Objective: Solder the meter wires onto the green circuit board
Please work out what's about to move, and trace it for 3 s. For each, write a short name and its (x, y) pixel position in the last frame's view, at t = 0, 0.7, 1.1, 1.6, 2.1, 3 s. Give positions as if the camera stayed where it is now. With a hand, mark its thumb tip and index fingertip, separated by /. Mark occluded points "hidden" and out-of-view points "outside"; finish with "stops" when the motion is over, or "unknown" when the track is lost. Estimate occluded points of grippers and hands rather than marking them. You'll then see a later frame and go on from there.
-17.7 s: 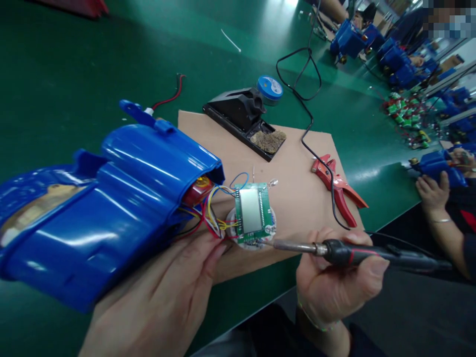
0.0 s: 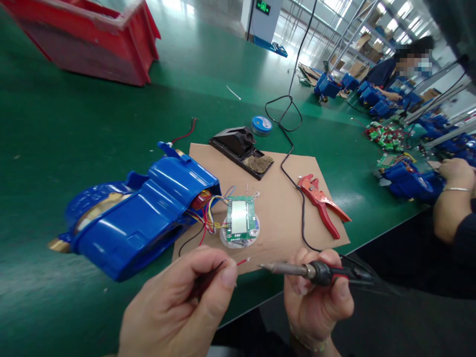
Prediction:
left hand: (225, 267)/(223, 271) (219, 270)/(225, 279) (223, 274)/(227, 287) (222, 271)/(226, 291) (236, 281)/(228, 284) (225, 273)/(226, 280)

